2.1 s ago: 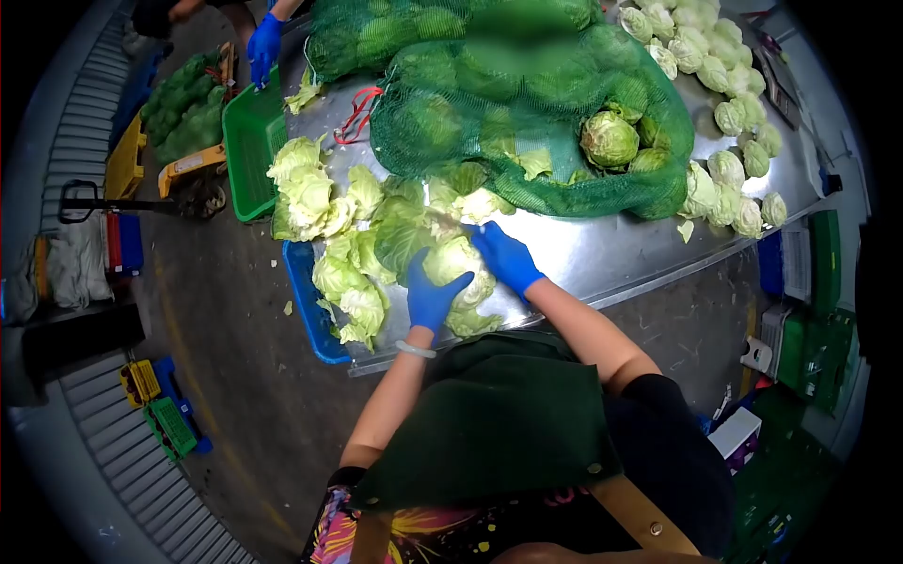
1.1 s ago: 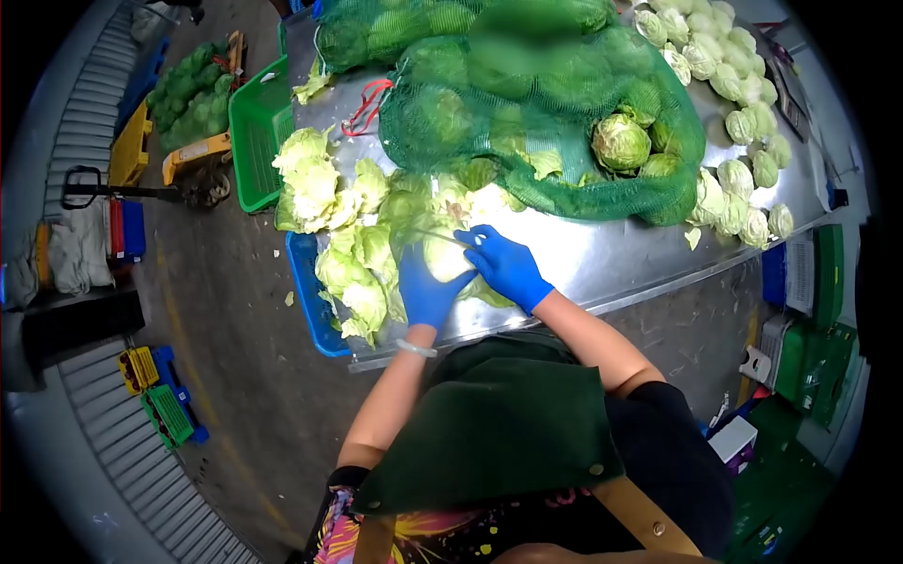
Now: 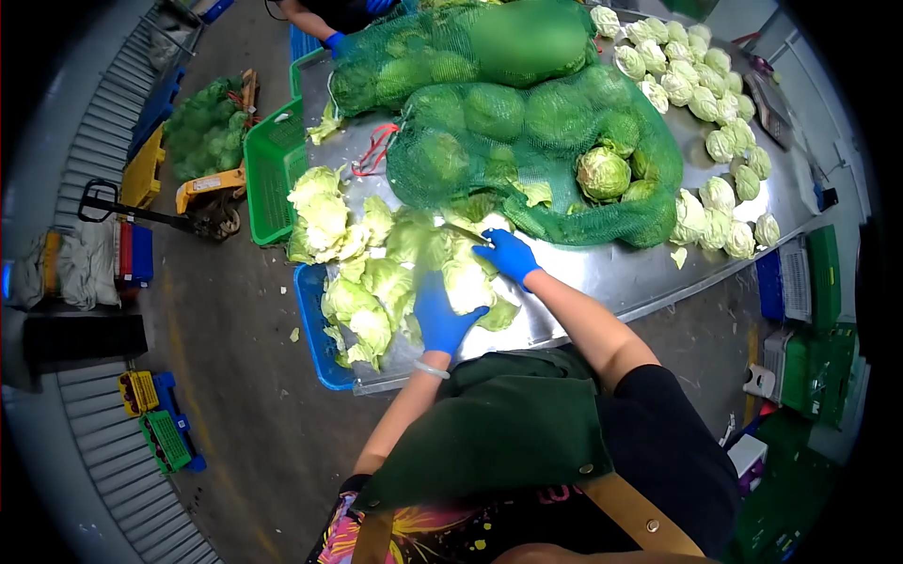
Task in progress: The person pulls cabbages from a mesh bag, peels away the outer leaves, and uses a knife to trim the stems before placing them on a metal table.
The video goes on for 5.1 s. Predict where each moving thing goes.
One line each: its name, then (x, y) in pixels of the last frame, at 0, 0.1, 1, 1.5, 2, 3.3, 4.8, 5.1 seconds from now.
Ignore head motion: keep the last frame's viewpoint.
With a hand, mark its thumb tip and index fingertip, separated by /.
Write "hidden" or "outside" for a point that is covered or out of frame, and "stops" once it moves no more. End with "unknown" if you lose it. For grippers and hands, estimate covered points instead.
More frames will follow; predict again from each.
large pale green cabbage: (463, 286) (462, 298) (468, 317) (456, 322) (457, 330) (460, 299) (460, 325) (461, 330)
knife: (473, 237) (475, 243) (473, 282) (453, 277) (448, 286) (475, 269) (490, 296) (490, 316)
left hand: (484, 311)/(439, 276) (479, 321)/(436, 283) (385, 287)/(371, 278) (462, 315)/(419, 289) (465, 341)/(422, 294) (440, 310)/(430, 303) (452, 342)/(440, 317) (386, 307)/(390, 307)
right hand: (480, 251)/(483, 244) (482, 256)/(489, 245) (477, 303)/(478, 285) (456, 293)/(462, 286) (457, 311)/(458, 287) (471, 298)/(484, 276) (480, 308)/(484, 278) (485, 343)/(482, 309)

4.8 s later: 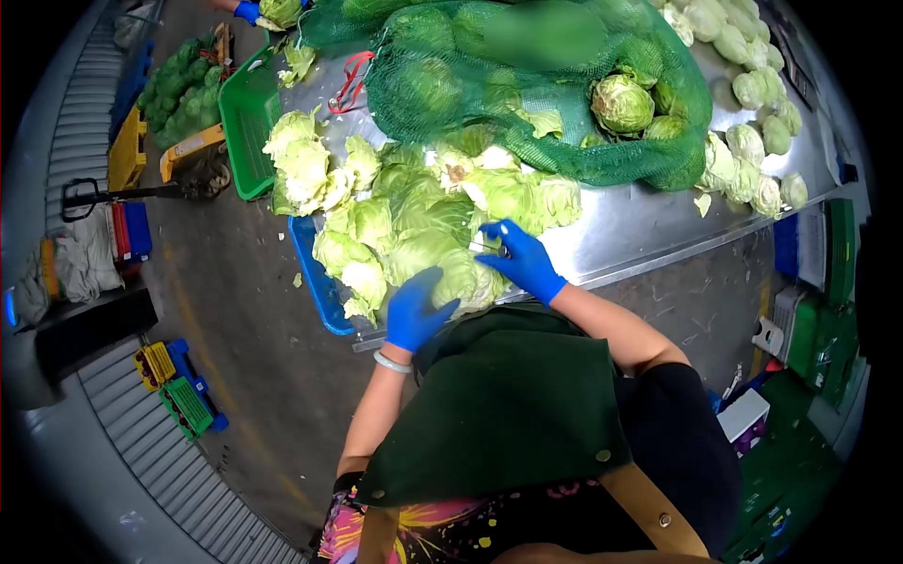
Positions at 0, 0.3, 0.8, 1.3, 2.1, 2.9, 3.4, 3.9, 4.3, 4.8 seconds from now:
large pale green cabbage: (459, 279) (462, 280) (439, 282) (438, 270) (439, 244) (431, 223) (438, 224) (429, 256) (438, 239) (445, 254)
knife: (492, 245) (494, 263) (534, 192) (517, 193) (459, 230) (443, 220) (449, 181) (479, 211) (470, 225) (459, 202)
left hand: (451, 298)/(435, 272) (378, 258)/(382, 257) (441, 299)/(407, 268) (406, 280)/(402, 239) (461, 266)/(401, 232) (455, 240)/(398, 216) (463, 245)/(402, 219) (444, 262)/(395, 250) (458, 249)/(401, 221) (460, 276)/(419, 232)
right hand: (482, 260)/(485, 224) (488, 295)/(485, 255) (514, 215)/(515, 187) (502, 230)/(496, 203) (478, 252)/(466, 222) (469, 232)/(445, 210) (457, 194)/(458, 189) (495, 225)/(503, 216) (488, 232)/(495, 230) (451, 217)/(463, 194)

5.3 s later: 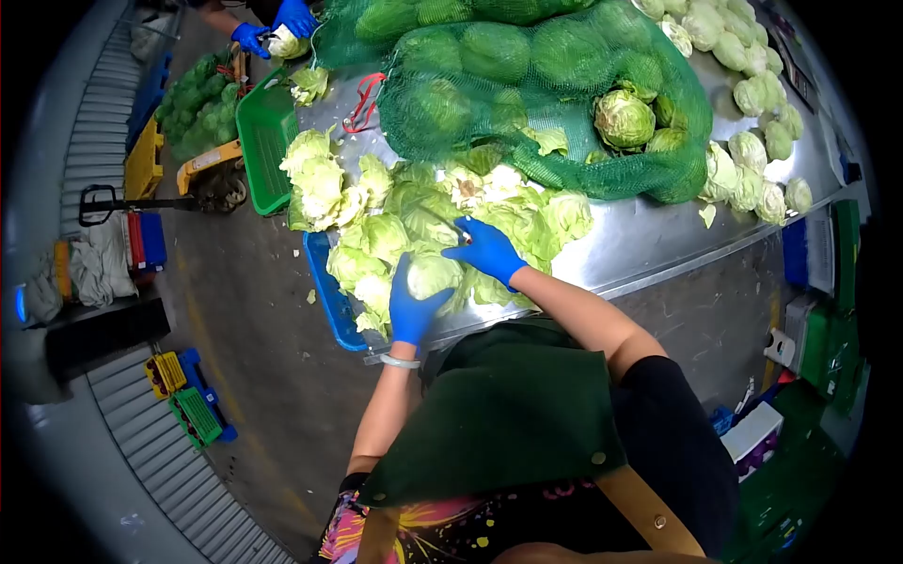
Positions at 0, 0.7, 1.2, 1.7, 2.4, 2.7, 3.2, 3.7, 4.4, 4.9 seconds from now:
large pale green cabbage: (433, 281) (430, 276) (419, 247) (548, 222) (734, 256) (750, 249) (765, 221) (787, 195) stops
knife: (457, 231) (496, 212) (473, 215) (590, 260) (735, 290) (756, 280) (774, 249) (795, 220) (806, 208) (659, 209)
peeled pale cabbage: (717, 173) (717, 173) (717, 173) (717, 173) (717, 173) (719, 173) (735, 152) (760, 133) (755, 126) (755, 126)
peeled pale cabbage: (746, 189) (746, 189) (746, 189) (746, 189) (746, 189) (746, 189) (760, 180) (783, 161) stops
peeled pale cabbage: (748, 154) (748, 154) (748, 154) (748, 154) (748, 154) (748, 154) (758, 144) (770, 115) stops
peeled pale cabbage: (770, 203) (770, 203) (770, 203) (770, 203) (770, 203) (770, 203) (781, 203) (801, 192) stops
pile of loose cabbage leaves: (444, 226) (444, 226) (444, 226) (444, 226) (444, 226) (444, 226) (444, 226) (444, 226) (444, 226) (405, 247)
left hand: (449, 291)/(406, 258) (414, 279)/(403, 251) (437, 265)/(430, 234) (484, 239)/(498, 226) (671, 256)/(674, 236) (712, 200)/(707, 191) (727, 161)/(722, 158) (766, 138)/(745, 136) (646, 228)/(633, 207) (511, 231)/(482, 204)
right hand: (444, 255)/(457, 224) (484, 247)/(488, 215) (464, 266)/(464, 226) (590, 237)/(574, 227) (738, 272)/(730, 276) (756, 260)/(750, 264) (771, 232)/(771, 235) (789, 201)/(797, 207) (792, 204)/(793, 201) (642, 223)/(636, 221)

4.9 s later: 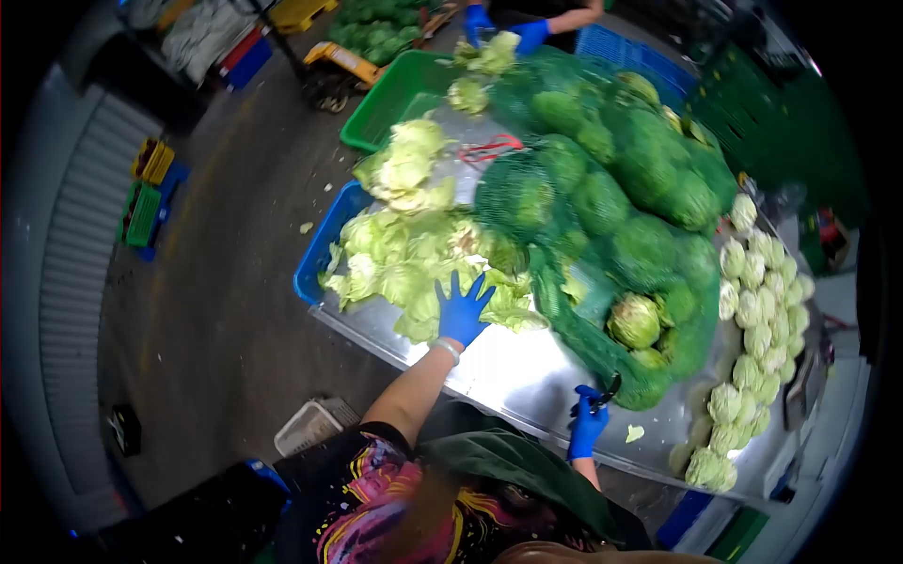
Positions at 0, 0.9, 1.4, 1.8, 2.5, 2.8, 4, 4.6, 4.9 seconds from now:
knife: (604, 396) (577, 263) (576, 220) (544, 333) (496, 333) (460, 317) (478, 335) (473, 272) (506, 277)
round green cabbage: (519, 199) (519, 199) (531, 197) (508, 314) (441, 298) (441, 291) (400, 296) (433, 284) (419, 304)
pile of loose cabbage leaves: (416, 265) (371, 242) (358, 250) stops
left hand: (494, 323)/(494, 288) (487, 229)/(501, 217) (542, 210)/(540, 211) (486, 329)/(492, 283) (435, 329)/(437, 269) (440, 315)/(430, 260) (400, 297)/(386, 274) (433, 294)/(415, 266) (415, 320)/(425, 272)
right hand: (584, 395)/(581, 390) (558, 270)/(570, 258) (567, 241)/(574, 217) (523, 345)/(540, 324) (486, 339)/(498, 323) (461, 339)/(462, 336) (474, 341)/(482, 342) (470, 284)/(475, 274) (495, 279)/(504, 277)

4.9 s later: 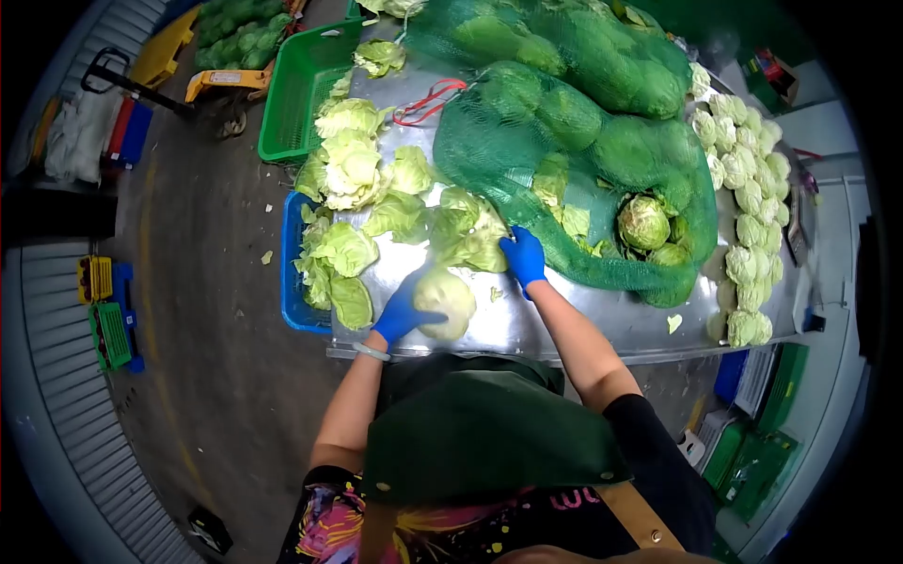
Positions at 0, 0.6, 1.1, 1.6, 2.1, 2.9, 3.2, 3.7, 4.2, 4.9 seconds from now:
knife: (508, 231) (474, 230) (459, 264) (466, 228) (450, 246) (459, 260) (458, 257) (439, 267) (423, 276) (449, 250)
round green cabbage: (442, 303) (457, 288) (437, 287) (438, 282) (435, 287) (435, 293) (429, 281) (427, 289) (420, 322) (431, 283)
left hand: (443, 320)/(428, 265) (464, 296)/(429, 263) (433, 289)/(401, 256) (442, 293)/(404, 263) (441, 310)/(405, 262) (405, 293)/(379, 251) (444, 307)/(403, 262) (444, 319)/(398, 270) (425, 319)/(399, 292) (424, 298)/(403, 276)
right hand: (500, 238)/(505, 231) (475, 249)/(476, 239) (458, 276)/(456, 242) (473, 245)/(469, 233) (448, 250)/(453, 234) (451, 291)/(455, 257) (465, 267)/(459, 254) (445, 281)/(444, 262) (425, 292)/(433, 278) (446, 283)/(447, 257)

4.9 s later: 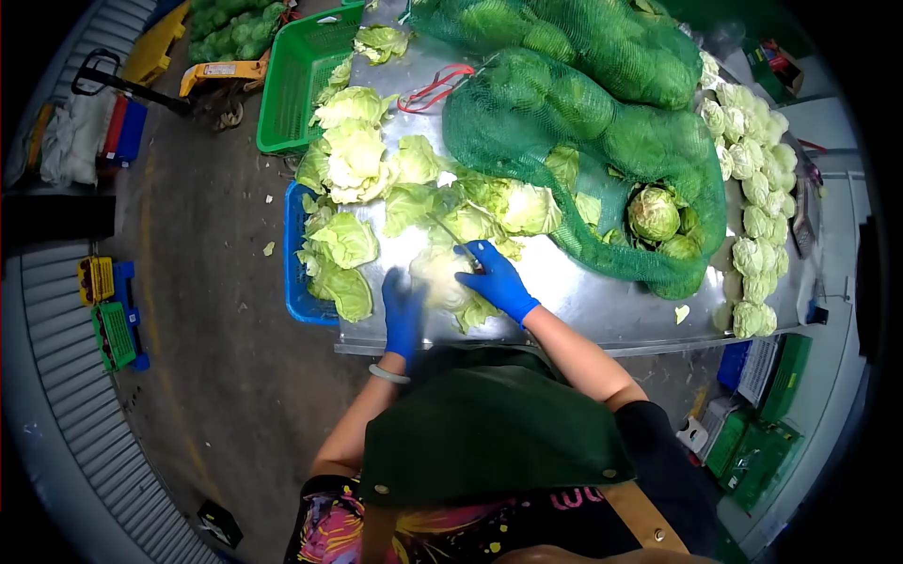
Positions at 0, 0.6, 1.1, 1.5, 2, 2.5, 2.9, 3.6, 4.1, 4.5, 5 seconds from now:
knife: (460, 244) (476, 230) (503, 220) (489, 244) (493, 247) (490, 246) (497, 261) (468, 225) (486, 212) (500, 237) (495, 225)
round green cabbage: (442, 278) (461, 253) (425, 291) (429, 285) (390, 287) (448, 273) (438, 275) (453, 283) (435, 259) (425, 248) (427, 245)
left hand: (434, 293)/(412, 270) (483, 285)/(435, 242) (443, 321)/(395, 276) (450, 313)/(398, 265) (378, 300)/(364, 264) (430, 317)/(395, 255) (452, 310)/(411, 256) (456, 306)/(421, 261) (445, 304)/(396, 240) (445, 289)/(384, 231) (444, 286)/(383, 234)
right hand: (458, 278)/(457, 251) (478, 245)/(480, 233) (484, 242)/(502, 211) (490, 273)/(492, 252) (480, 277)/(491, 245) (483, 247)/(461, 244) (487, 271)/(482, 256) (469, 245)/(468, 230) (477, 236)/(481, 226) (484, 249)/(483, 231) (485, 239)/(488, 228)

